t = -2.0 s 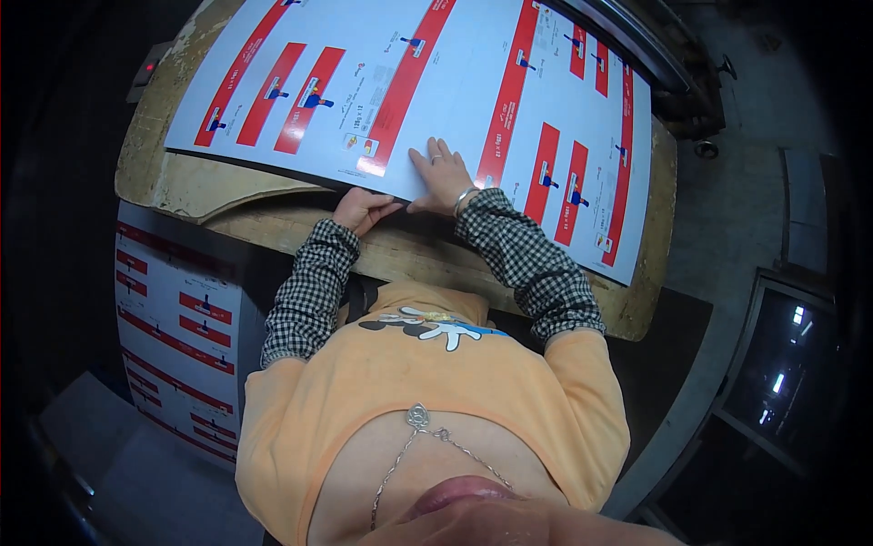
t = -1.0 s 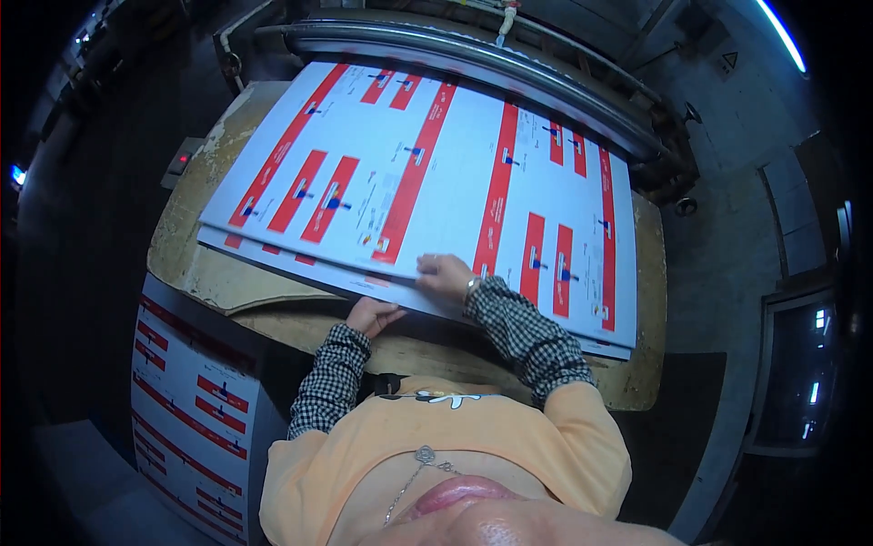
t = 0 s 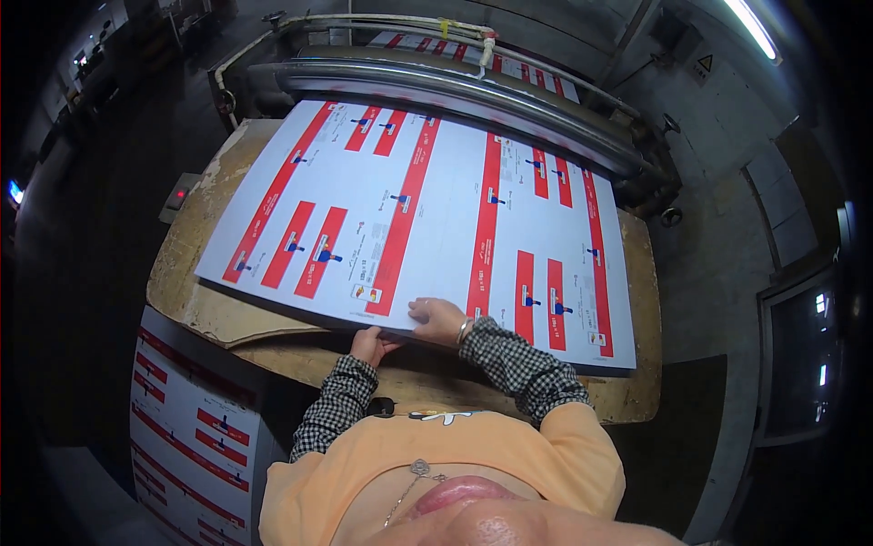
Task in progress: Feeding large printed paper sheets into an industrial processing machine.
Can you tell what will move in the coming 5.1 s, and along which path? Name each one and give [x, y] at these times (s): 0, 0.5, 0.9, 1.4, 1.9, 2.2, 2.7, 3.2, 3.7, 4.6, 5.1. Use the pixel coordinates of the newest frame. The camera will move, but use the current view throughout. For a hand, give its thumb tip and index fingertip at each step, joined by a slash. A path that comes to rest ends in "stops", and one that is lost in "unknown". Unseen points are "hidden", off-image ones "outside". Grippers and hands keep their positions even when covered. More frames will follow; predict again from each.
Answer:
stack of red and white printed sheets: [409, 339] [409, 339] [409, 339] [409, 339] [448, 226] [441, 210] [443, 170] [445, 177] [443, 184] [464, 211] [470, 216]
red and white printed sheet: [446, 212] [460, 154] hidden hidden hidden hidden hidden hidden hidden hidden hidden
red and white printed sheet: hidden [445, 221] [451, 209] [458, 168] [461, 128] hidden hidden hidden hidden hidden hidden
left hand: [380, 320]/[392, 316] [389, 323]/[395, 317] [381, 318]/[393, 317] [385, 314]/[396, 314] [376, 303]/[382, 298] [330, 313]/[335, 302] [198, 232]/[187, 233] [158, 231]/[165, 240] [184, 267]/[208, 289] [378, 320]/[389, 325] [389, 310]/[398, 313]
right hand: [417, 326]/[411, 311] [414, 335]/[409, 297] [421, 321]/[414, 305] [431, 270]/[439, 258] [613, 341]/[603, 350] [622, 353]/[615, 354] [645, 328]/[650, 332] [638, 336]/[634, 339] [633, 350]/[619, 366] [630, 335]/[621, 353] [621, 349]/[614, 372]

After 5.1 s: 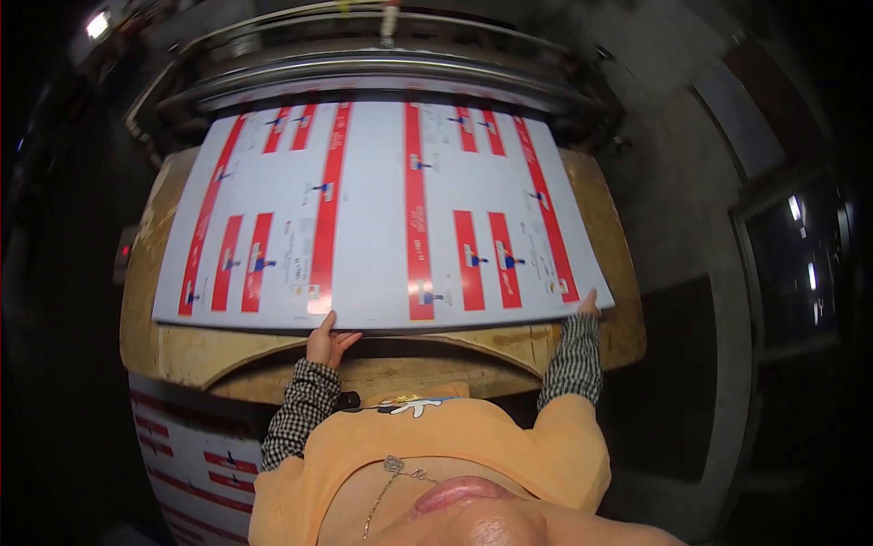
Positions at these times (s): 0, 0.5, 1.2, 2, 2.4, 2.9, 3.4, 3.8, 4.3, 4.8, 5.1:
stack of red and white printed sheets: [372, 198] [352, 203] [331, 327] stops
red and white printed sheet: hidden hidden [358, 197] [354, 156] hidden hidden hidden hidden hidden hidden hidden
red and white printed sheet: hidden hidden hidden [357, 242] [354, 196] [359, 160] [362, 114] hidden hidden hidden hidden
red and white printed sheet: hidden hidden hidden hidden hidden [357, 297] [359, 200] [360, 197] [362, 135] hidden hidden
red and white printed sheet: hidden hidden hidden hidden hidden hidden hidden hidden [363, 218] [362, 196] [360, 172]
right hand: [587, 285]/[587, 310] [593, 286]/[593, 302] [366, 307]/[368, 299] [356, 306]/[354, 272] [365, 301]/[355, 283] [360, 280]/[360, 258] [366, 303]/[363, 293] [371, 321]/[363, 305] [362, 324]/[350, 293] [370, 319]/[360, 304] [364, 287]/[364, 270]

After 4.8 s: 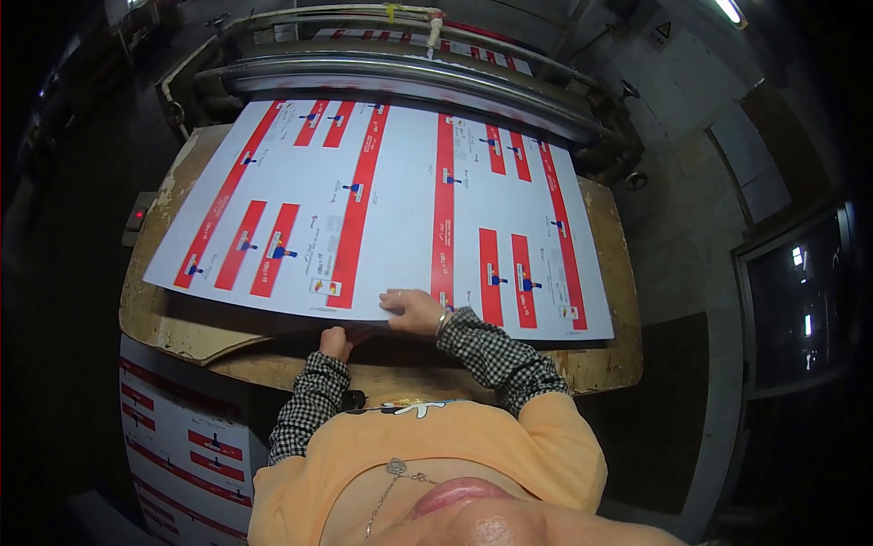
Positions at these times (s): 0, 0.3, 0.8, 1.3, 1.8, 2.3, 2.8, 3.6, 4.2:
red and white printed sheet: [404, 198] [404, 175] [407, 121] hidden hidden hidden hidden hidden hidden
red and white printed sheet: hidden [382, 304] [398, 202] [401, 190] [413, 136] hidden hidden hidden hidden
red and white printed sheet: hidden hidden hidden hidden [405, 203] [403, 200] [407, 153] hidden hidden
red and white printed sheet: hidden hidden hidden hidden hidden hidden [397, 228] [404, 182] [411, 115]
red and white printed sheet: hidden hidden hidden hidden hidden hidden hidden [382, 307] [400, 199]
right hand: [392, 319]/[384, 303] [389, 287]/[391, 270] [390, 307]/[385, 293] [390, 304]/[386, 287] [385, 323]/[376, 292] [385, 319]/[382, 308] [377, 324]/[375, 288] [387, 287]/[389, 271] [385, 307]/[380, 291]

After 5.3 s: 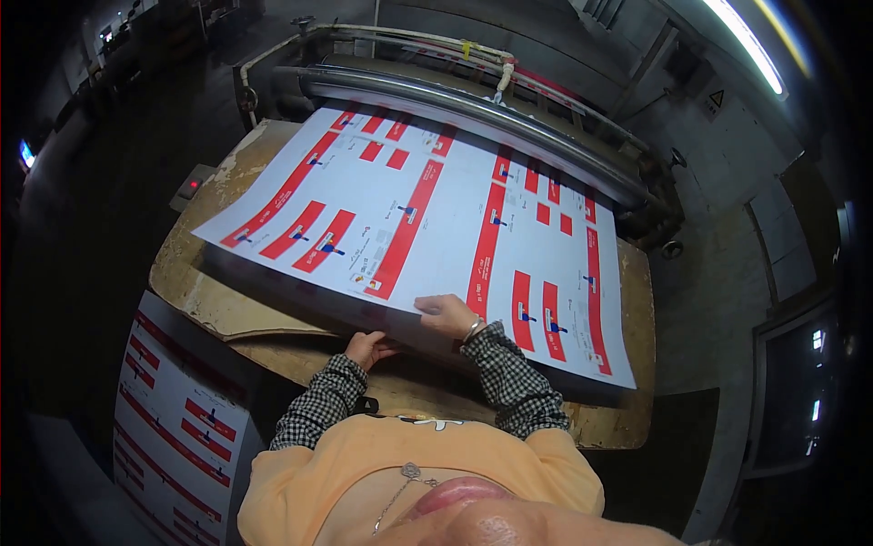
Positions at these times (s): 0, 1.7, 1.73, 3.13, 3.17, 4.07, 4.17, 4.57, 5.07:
red and white printed sheet: hidden hidden hidden [447, 229] [447, 229] [455, 203] [463, 184] hidden hidden
red and white printed sheet: hidden hidden hidden hidden hidden [404, 271] [404, 271] [462, 229] [472, 200]
right hand: [422, 324]/[417, 308] [421, 308]/[425, 290] [420, 305]/[426, 287] [420, 337]/[420, 307] [422, 340]/[421, 308] [412, 330]/[421, 295] [418, 351]/[417, 302] [419, 325]/[415, 308] [416, 299]/[426, 283]

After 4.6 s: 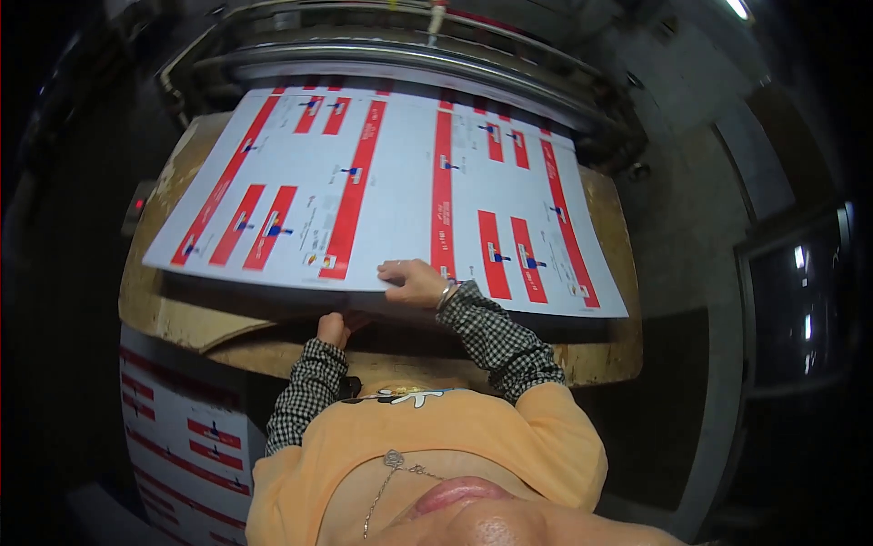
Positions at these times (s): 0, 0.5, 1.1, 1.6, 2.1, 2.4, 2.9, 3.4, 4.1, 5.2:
red and white printed sheet: [401, 184] [420, 149] [426, 89] hidden hidden hidden hidden hidden hidden hidden
red and white printed sheet: hidden [382, 273] [405, 176] [410, 156] [416, 103] hidden hidden hidden hidden hidden
red and white printed sheet: hidden hidden hidden [383, 276] [402, 184] [401, 175] [413, 160] [409, 128] hidden hidden
red and white printed sheet: hidden hidden hidden hidden hidden hidden [392, 264] [400, 198] [398, 183] hidden
left hand: [345, 307]/[358, 297] [347, 293]/[357, 295] [345, 300]/[356, 292] [351, 292]/[361, 296] [361, 300]/[366, 299] [367, 295]/[376, 291] [379, 308]/[374, 288] [378, 309]/[371, 291] [374, 313]/[371, 304] [374, 312]/[373, 307]
right hand: [390, 291]/[383, 273] [384, 262]/[392, 243] [388, 281]/[384, 266] [389, 265]/[395, 245] [396, 292]/[390, 271] [398, 287]/[392, 273] [400, 269]/[407, 243] [394, 296]/[394, 253] [398, 287]/[395, 274] [398, 291]/[391, 273]

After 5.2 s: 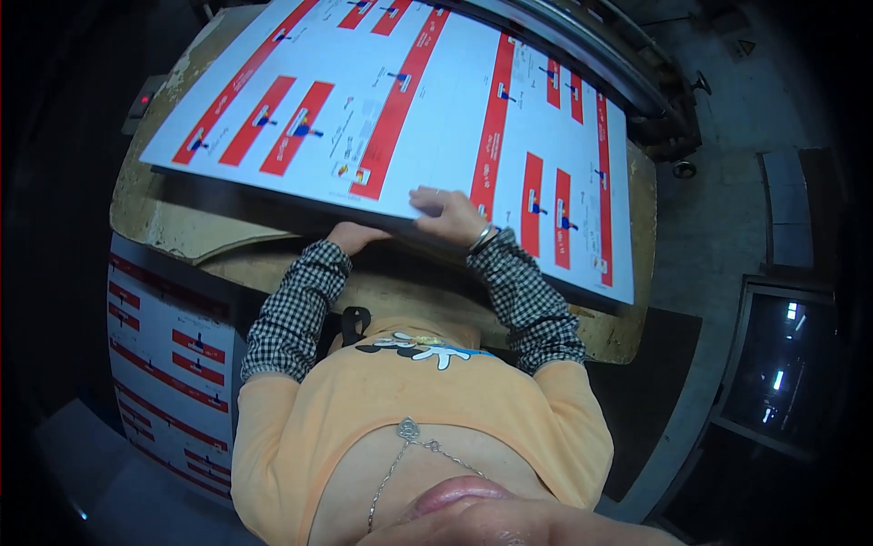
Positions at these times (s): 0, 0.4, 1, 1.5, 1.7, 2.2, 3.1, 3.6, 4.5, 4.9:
red and white printed sheet: [449, 105] [461, 73] [484, 10] hidden hidden hidden hidden hidden hidden hidden
red and white printed sheet: hidden [413, 195] [452, 88] [460, 75] [468, 54] hidden hidden hidden hidden hidden
red and white printed sheet: hidden hidden hidden [404, 204] [436, 152] [455, 95] hidden hidden hidden hidden
red and white printed sheet: hidden hidden hidden hidden hidden hidden [456, 96] [463, 78] hidden hidden
red and white printed sheet: hidden hidden hidden hidden hidden hidden hidden [427, 171] [446, 104] [457, 65]
red and white printed sheet: hidden hidden hidden hidden hidden hidden hidden hidden [401, 226] [429, 154]
left hand: [386, 236]/[385, 229] [392, 232]/[389, 213] [388, 234]/[384, 221] [393, 229]/[389, 212] [392, 232]/[391, 209] [387, 232]/[379, 225] [385, 233]/[378, 230] [394, 231]/[389, 214] stops
right hand: [421, 220]/[416, 198] [420, 177]/[436, 157] [425, 199]/[418, 181] [419, 187]/[429, 167] [401, 211]/[413, 173] [413, 213]/[408, 197] [418, 213]/[418, 194] [406, 195]/[418, 164] [411, 216]/[410, 204] [405, 236]/[405, 186]

